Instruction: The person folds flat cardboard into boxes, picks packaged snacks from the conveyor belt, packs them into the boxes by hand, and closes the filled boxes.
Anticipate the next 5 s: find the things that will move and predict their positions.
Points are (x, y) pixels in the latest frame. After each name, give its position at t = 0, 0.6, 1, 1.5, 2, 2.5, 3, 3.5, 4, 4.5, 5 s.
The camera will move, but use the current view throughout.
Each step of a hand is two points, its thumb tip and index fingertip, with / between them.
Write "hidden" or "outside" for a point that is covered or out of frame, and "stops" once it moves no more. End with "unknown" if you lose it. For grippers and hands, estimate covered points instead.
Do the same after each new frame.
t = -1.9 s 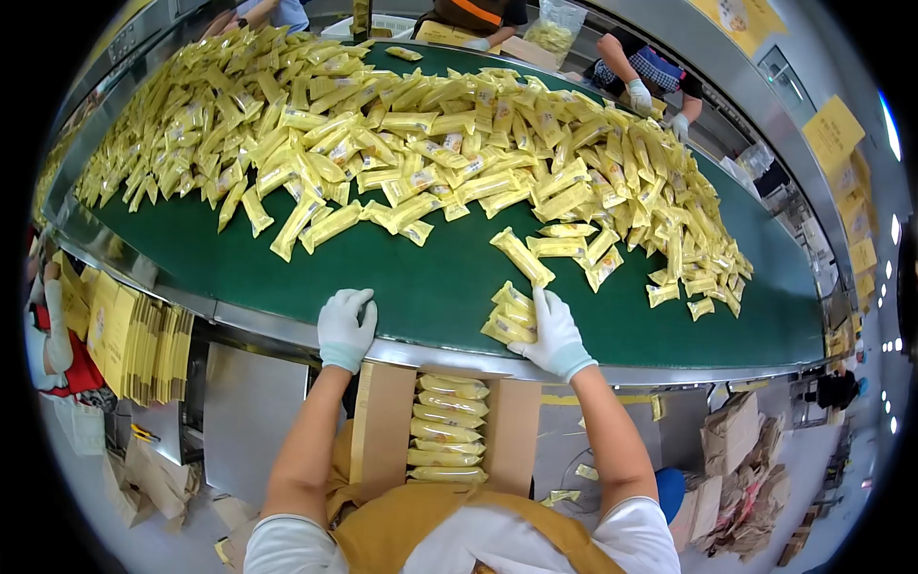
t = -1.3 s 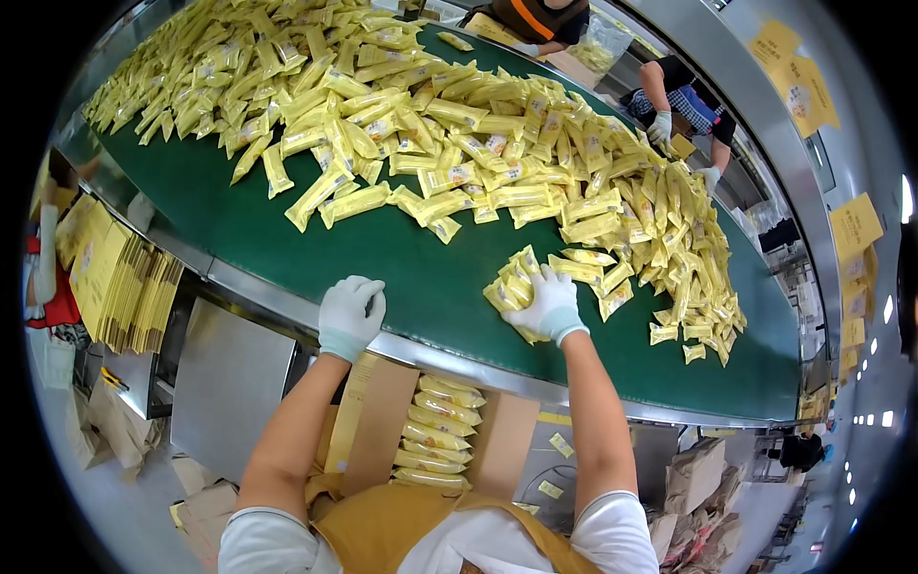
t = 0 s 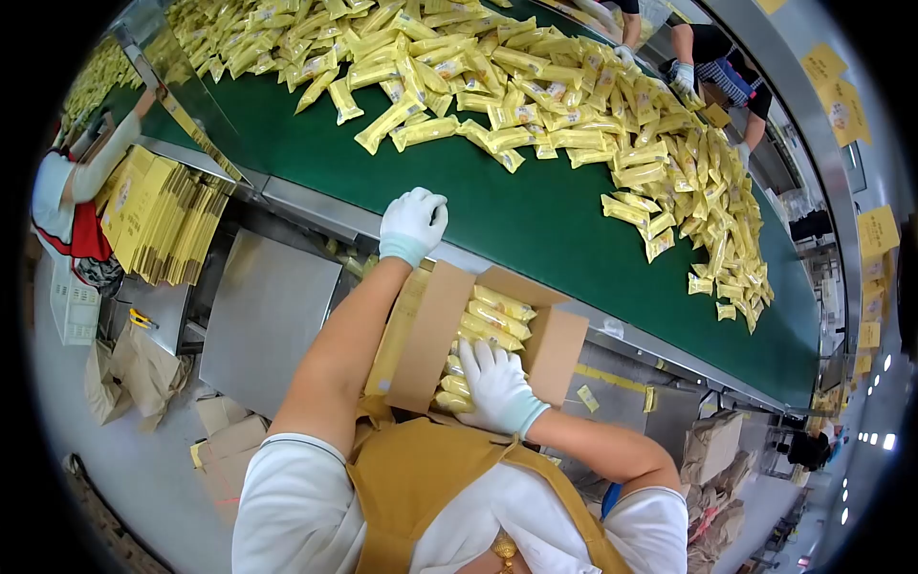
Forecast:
yellow cardboard box: (480, 349) (477, 344) (496, 351) (606, 212) hidden hidden hidden hidden hidden hidden hidden
yellow cardboard box: hidden hidden hidden (453, 349) (453, 349) (453, 349) (455, 342) (506, 363) (516, 367) (455, 333) (460, 334)
bunch of yellow snack packets: (466, 380) (476, 381) (479, 378) (544, 210) hidden hidden hidden hidden hidden hidden hidden
left hand: (440, 209)/(440, 205) (440, 210)/(440, 204) (424, 329)/(419, 292) (517, 276)/(476, 167) unknown
right hand: (464, 411)/(468, 342) (520, 300)/(541, 283) (587, 339)/(590, 322) (683, 261)/(671, 277) unknown

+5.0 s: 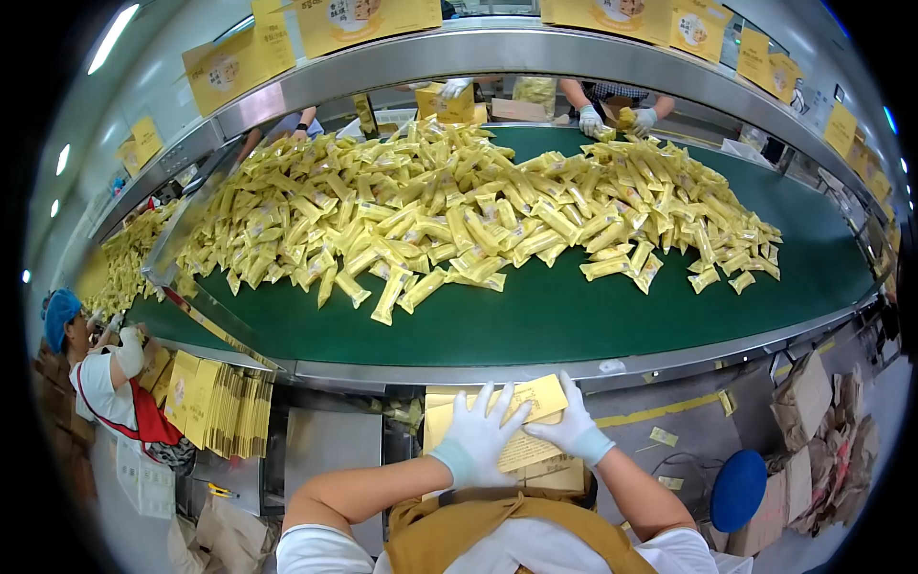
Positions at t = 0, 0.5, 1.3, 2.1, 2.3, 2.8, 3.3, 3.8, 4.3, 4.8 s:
yellow cardboard box: (505, 428) (521, 420) (488, 436) (462, 426) stops
bunch of yellow snack packets: hidden hidden hidden hidden hidden (429, 317) (436, 319) (421, 306) (475, 311) (421, 333)
bunch of yellow snack packets: hidden hidden hidden hidden hidden (544, 290) (563, 302) (537, 284) (537, 286) (481, 326)
loose heap of yellow snack packets: hidden hidden (451, 265) (458, 247) (461, 254) (471, 288) (475, 287) (475, 287) hidden hidden
left hand: (514, 476)/(528, 403) (461, 417)/(486, 395) (450, 421)/(448, 415) (427, 250)/(409, 241) (445, 276)/(434, 254) (436, 333)/(440, 300) (443, 333)/(431, 309) (429, 321)/(419, 301) (475, 332)/(469, 310) (419, 353)/(413, 329)
right hand: (527, 428)/(561, 377) (581, 406)/(591, 380) (533, 422)/(552, 389) (488, 225)/(502, 224) (484, 234)/(501, 237) (518, 306)/(526, 296) (554, 331)/(568, 300) (533, 290)/(547, 280) (537, 302)/(550, 287) (484, 343)/(488, 322)

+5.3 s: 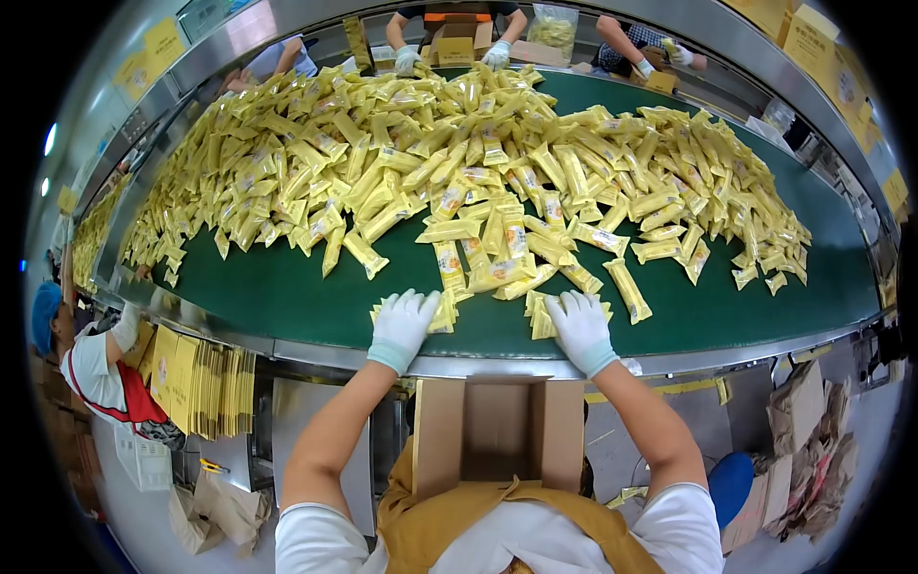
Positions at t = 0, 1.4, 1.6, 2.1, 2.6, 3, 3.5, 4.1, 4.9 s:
bunch of yellow snack packets: (419, 313) (511, 308) (493, 312) (445, 297) (490, 433) (488, 415) (462, 411) stops
bunch of yellow snack packets: (556, 314) (583, 324) (554, 323) (558, 335) (499, 426) (468, 466) (462, 457) stops
bunch of yellow snack packets: hidden hidden hidden hidden hidden hidden hidden (452, 247) (384, 294)
bunch of yellow snack packets: hidden hidden hidden hidden hidden hidden hidden (546, 252) (592, 309)
left hand: (431, 324)/(432, 291) (511, 342)/(504, 296) (497, 343)/(491, 284) (463, 337)/(432, 267) (487, 474)/(501, 380) (481, 419)/(498, 385) (471, 442)/(485, 417) (485, 277)/(483, 237) (396, 307)/(376, 274)
right hand: (556, 323)/(551, 298) (585, 359)/(589, 309) (549, 351)/(559, 305) (549, 382)/(571, 297) (464, 471)/(439, 439) (470, 474)/(460, 453) (479, 459)/(467, 451) (524, 243)/(535, 221) (598, 334)/(606, 298)

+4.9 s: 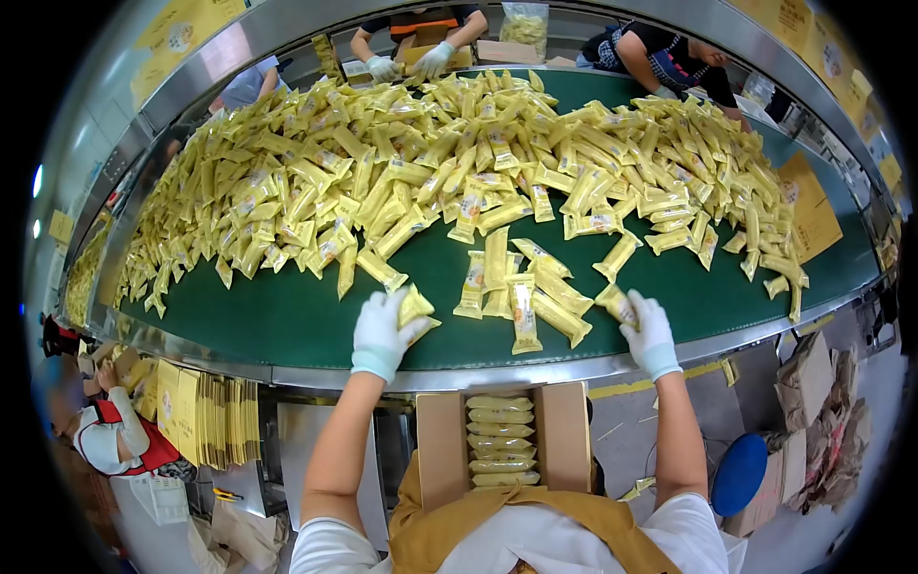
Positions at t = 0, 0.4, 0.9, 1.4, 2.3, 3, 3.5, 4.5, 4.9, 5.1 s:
bunch of yellow snack packets: (412, 311) (431, 299) (477, 265) (418, 311) (499, 257) (447, 322) (430, 313) (491, 422) (485, 427) (464, 429)
bunch of yellow snack packets: (618, 306) (550, 304) (554, 270) (585, 318) (586, 330) (588, 332) (593, 340) (470, 490) (471, 477) (471, 477)
left hand: (425, 323)/(401, 292) (451, 309)/(430, 300) (490, 287)/(464, 265) (448, 342)/(421, 286) (525, 259)/(511, 255) (459, 361)/(433, 302) (440, 355)/(397, 284) (479, 443)/(489, 397) (473, 480)/(477, 443) (512, 421)/(539, 389)
right hand: (626, 329)/(631, 293) (549, 326)/(556, 309) (560, 294)/(568, 278) (572, 345)/(590, 301) (580, 367)/(596, 321) (577, 366)/(596, 311) (576, 364)/(616, 290) (471, 519)/(470, 475) (530, 465)/(520, 435) (745, 355)/(765, 351)

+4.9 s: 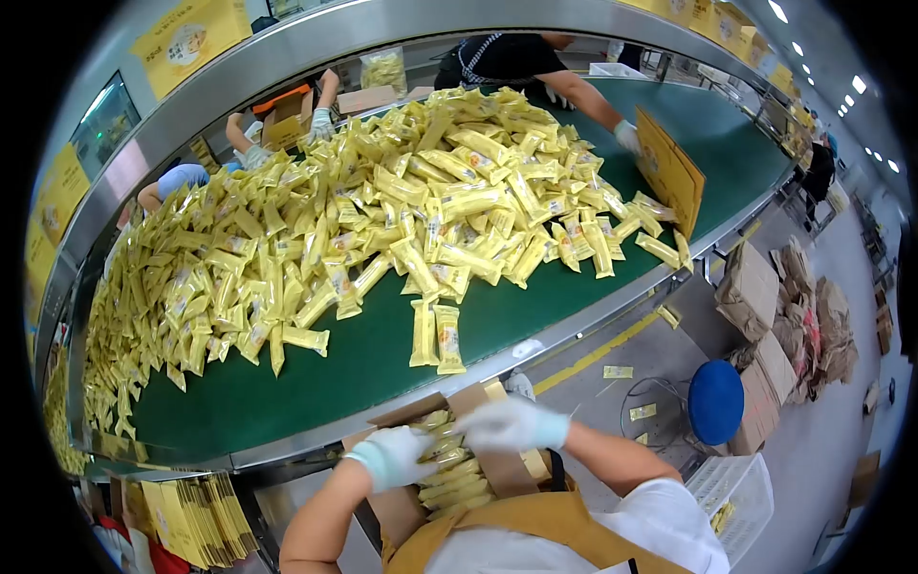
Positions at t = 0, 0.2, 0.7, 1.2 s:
bunch of yellow snack packets: (438, 435) (421, 443) stops
loose heap of yellow snack packets: (588, 241) (588, 241) (584, 238) (471, 260)
left hand: (435, 476)/(429, 445) (436, 406)/(449, 373) (494, 350)/(509, 309) (439, 353)/(446, 316)
right hand: (474, 443)/(457, 422) (650, 286)/(669, 274) (595, 232)/(603, 226) (479, 255)/(490, 240)

